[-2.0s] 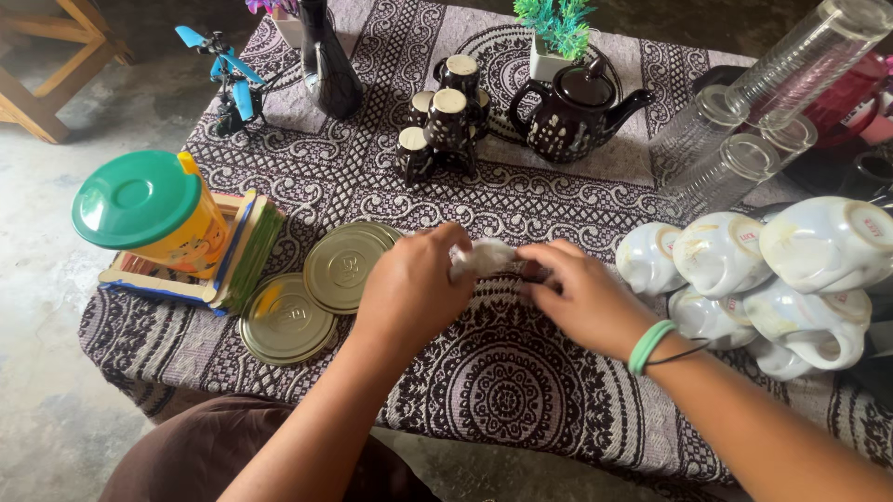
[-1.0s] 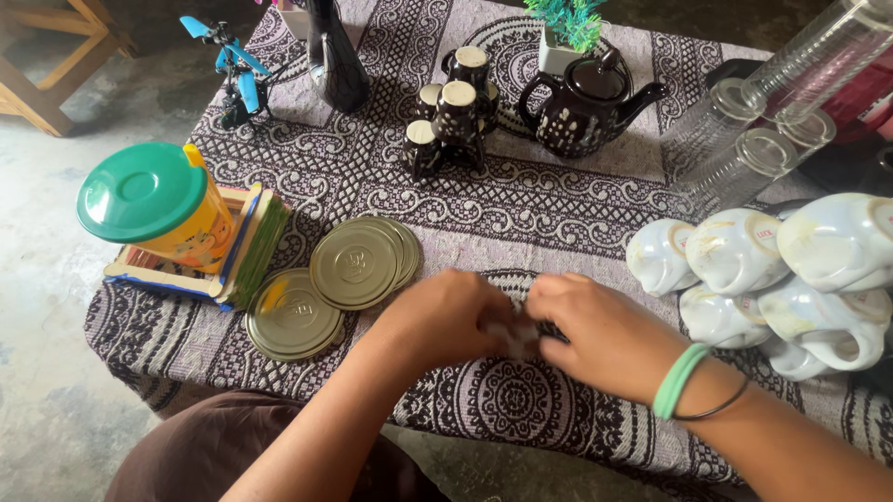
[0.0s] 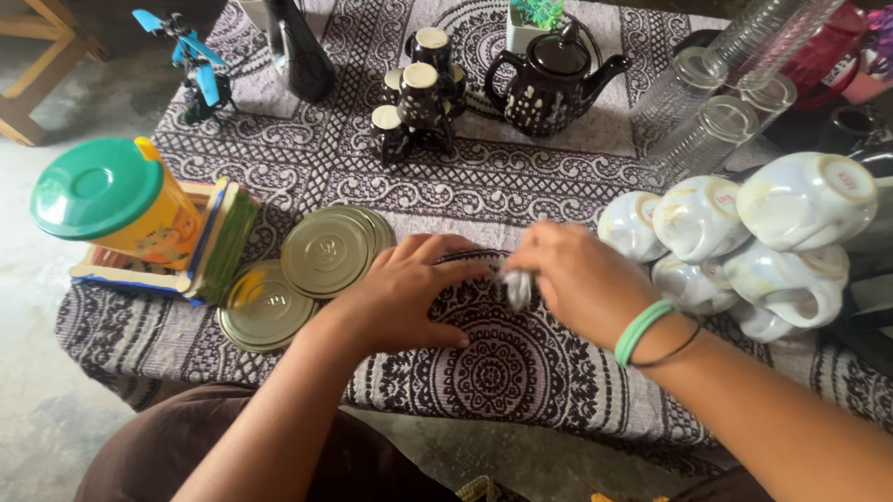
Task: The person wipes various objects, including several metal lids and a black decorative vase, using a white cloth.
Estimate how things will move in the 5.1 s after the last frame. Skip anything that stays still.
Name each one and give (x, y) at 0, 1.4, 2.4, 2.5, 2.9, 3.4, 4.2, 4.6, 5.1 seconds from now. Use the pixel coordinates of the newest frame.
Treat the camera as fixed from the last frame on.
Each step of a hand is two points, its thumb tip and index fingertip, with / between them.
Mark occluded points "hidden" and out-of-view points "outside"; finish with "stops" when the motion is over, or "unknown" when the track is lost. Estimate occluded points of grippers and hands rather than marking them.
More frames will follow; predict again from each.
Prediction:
white cloth: (518, 286) (526, 349) (558, 279) (553, 282) (535, 354) (561, 388) (573, 316) (587, 383) (567, 330)
left hand: (465, 352)/(490, 267) (462, 350)/(491, 269) (465, 343)/(493, 271) (468, 343)/(494, 269) (479, 344)/(493, 272) (495, 355)/(498, 256) (495, 352)/(499, 256) (498, 350)/(502, 254) (551, 358)/(545, 284)
right hand: (534, 281)/(502, 276) (558, 359)/(523, 345) (583, 289)/(562, 263) (579, 297)/(558, 259) (561, 355)/(543, 349) (591, 392)/(569, 384) (590, 325)/(588, 311) (611, 396)/(601, 385) (572, 342)/(558, 342)

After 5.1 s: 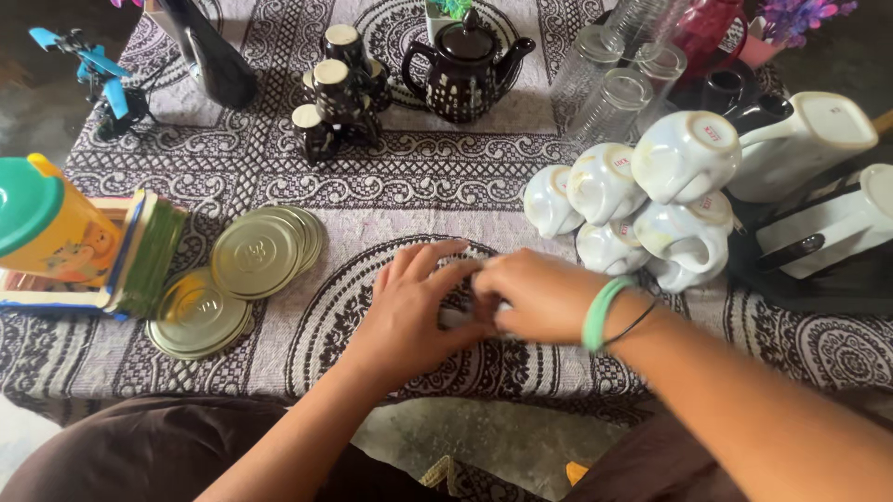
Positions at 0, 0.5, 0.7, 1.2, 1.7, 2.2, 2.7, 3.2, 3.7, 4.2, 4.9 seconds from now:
white cloth: (498, 310) (519, 297) (541, 349) (539, 317) (537, 344) (489, 339) (527, 366) (492, 297) (497, 291) (441, 391) (448, 333)
left hand: (485, 337)/(474, 270) (501, 336)/(487, 273) (498, 336)/(486, 273) (497, 334)/(483, 273) (497, 334)/(486, 274) (496, 345)/(482, 273) (504, 345)/(478, 266) (501, 339)/(477, 271) (473, 285)/(477, 274) (438, 253)/(441, 228) (447, 281)/(443, 244)
right hand: (503, 320)/(492, 322) (556, 290)/(540, 286) (574, 342)/(564, 343) (570, 309)/(563, 307) (572, 332)/(567, 331) (517, 348)/(519, 338) (556, 375)/(554, 384) (515, 317)/(512, 310) (506, 302)/(499, 292) (478, 401)/(469, 383) (465, 319)/(451, 311)

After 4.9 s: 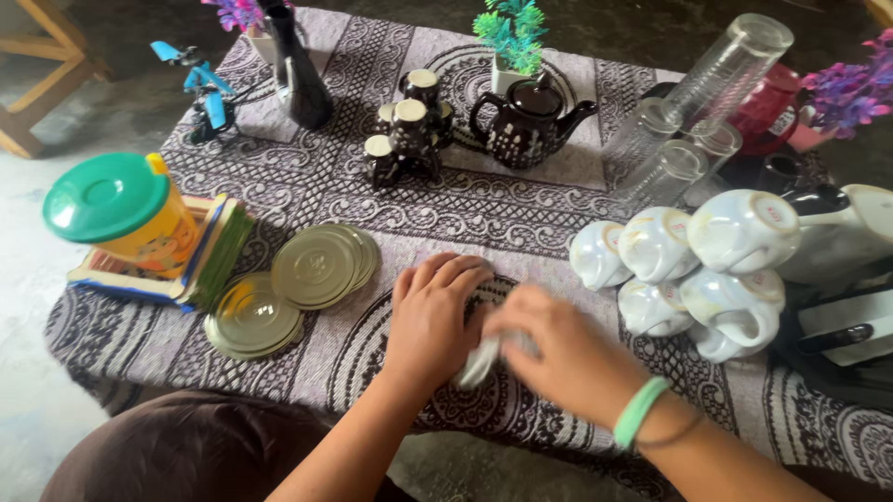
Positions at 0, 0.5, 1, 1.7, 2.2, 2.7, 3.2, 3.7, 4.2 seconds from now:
white cloth: (483, 360) (466, 403) (504, 320) (469, 278) (467, 298) (464, 265) (477, 242) (484, 237) (483, 237)
left hand: (486, 308)/(486, 271) (484, 300)/(481, 268) (456, 382)/(465, 304) (462, 303)/(457, 241) (441, 271)/(451, 251) (446, 284)/(450, 235) (466, 309)/(446, 234) (467, 316)/(446, 223) (467, 324)/(447, 223)
right hand: (502, 349)/(488, 338) (512, 403)/(493, 416) (520, 313)/(511, 312) (511, 308)/(488, 278) (484, 291)/(466, 277) (483, 309)/(467, 285) (482, 292)/(467, 254) (491, 284)/(487, 237) (503, 278)/(493, 234)

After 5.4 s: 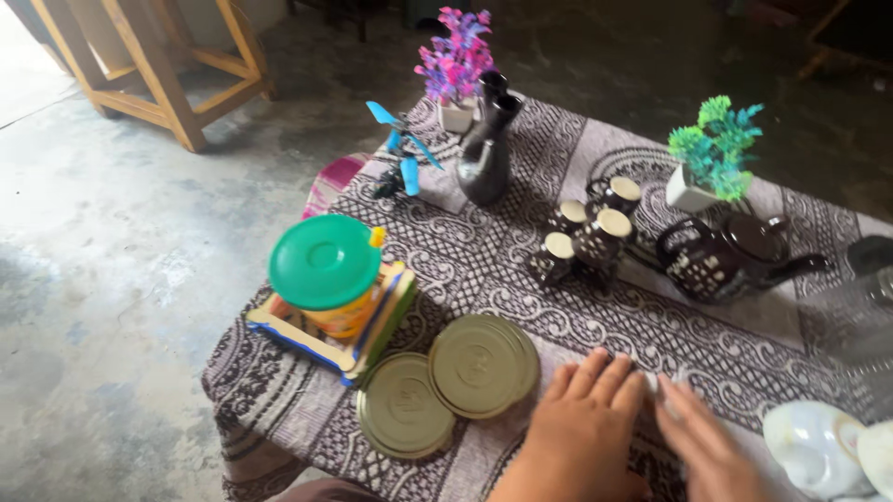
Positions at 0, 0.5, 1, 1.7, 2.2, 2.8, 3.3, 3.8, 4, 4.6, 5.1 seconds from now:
white cloth: (650, 382) (658, 381) (593, 332) (537, 304) (496, 283) (442, 238) (434, 216) (409, 217) (399, 218) (443, 232) (461, 195)
left hand: (636, 489)/(631, 373) (635, 415)/(631, 390) (635, 408)/(632, 375) (558, 346)/(551, 324) (516, 352)/(477, 268) (526, 316)/(498, 262) (544, 336)/(503, 257) (536, 324)/(501, 260) (533, 322)/(500, 261) (530, 326)/(497, 268) (523, 311)/(483, 260)
right hand: (701, 447)/(658, 394) (680, 416)/(663, 384) (588, 323)/(580, 313) (556, 327)/(548, 312) (506, 292)/(490, 275) (456, 240)/(440, 229) (452, 230)/(426, 208) (428, 236)/(400, 211) (421, 238)/(398, 230) (476, 236)/(452, 222) (499, 214)/(476, 196)

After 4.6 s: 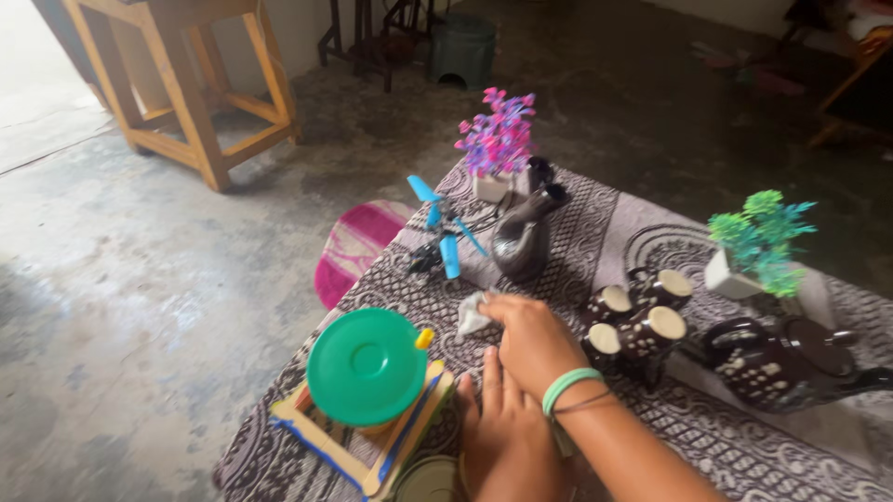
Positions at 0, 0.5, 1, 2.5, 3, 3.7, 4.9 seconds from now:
white cloth: (473, 317) (495, 279) (486, 281) (521, 187) (545, 275) (568, 350) (577, 380)
black two-necked vase: (525, 236) (525, 236) (525, 236) (522, 256) (564, 357) (538, 392) (531, 397)
left hand: (567, 429)/(530, 359) (554, 404)/(514, 349) (555, 402)/(516, 351) (583, 414)/(511, 320) (607, 397)/(540, 315) (573, 400)/(551, 346) (532, 356)/(552, 345)
right hand: (509, 324)/(482, 305) (536, 303)/(510, 281) (521, 297)/(499, 282) (528, 188)/(517, 192) (568, 275)/(548, 277) (614, 410)/(575, 358) (561, 462)/(570, 405)

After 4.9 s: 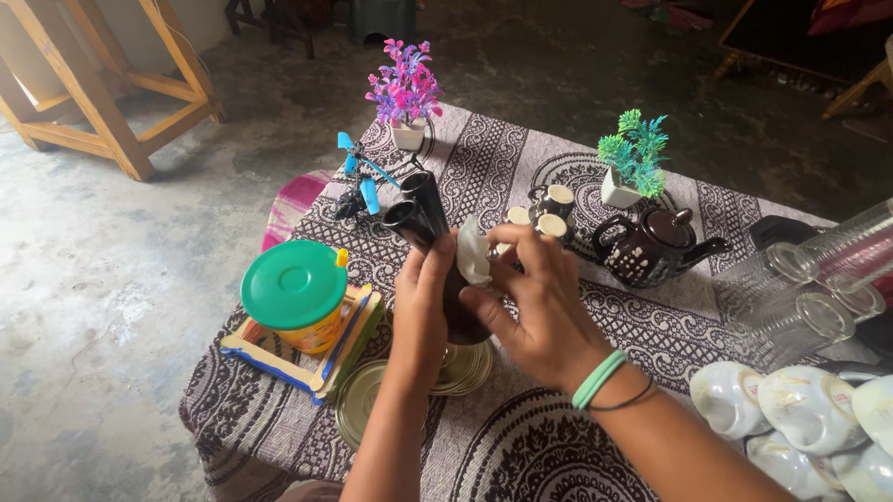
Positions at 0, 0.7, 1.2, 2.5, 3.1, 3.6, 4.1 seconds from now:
white cloth: (473, 252) (520, 233) (555, 239) (475, 334) (507, 221) (500, 256) (513, 237)
black two-necked vase: (449, 279) (491, 293) (490, 287) (453, 266) (464, 264) stops
left hand: (439, 241)/(461, 238) (487, 256)/(489, 245) (490, 254)/(503, 240) (442, 229)/(462, 224) (425, 227)/(454, 224) (443, 228)/(475, 229) (467, 228)/(469, 228)
right hand: (463, 306)/(473, 275) (508, 293)/(493, 274) (532, 256)/(527, 246) (467, 346)/(476, 273) (515, 243)/(498, 233) (499, 285)/(512, 229) (507, 255)/(506, 235)

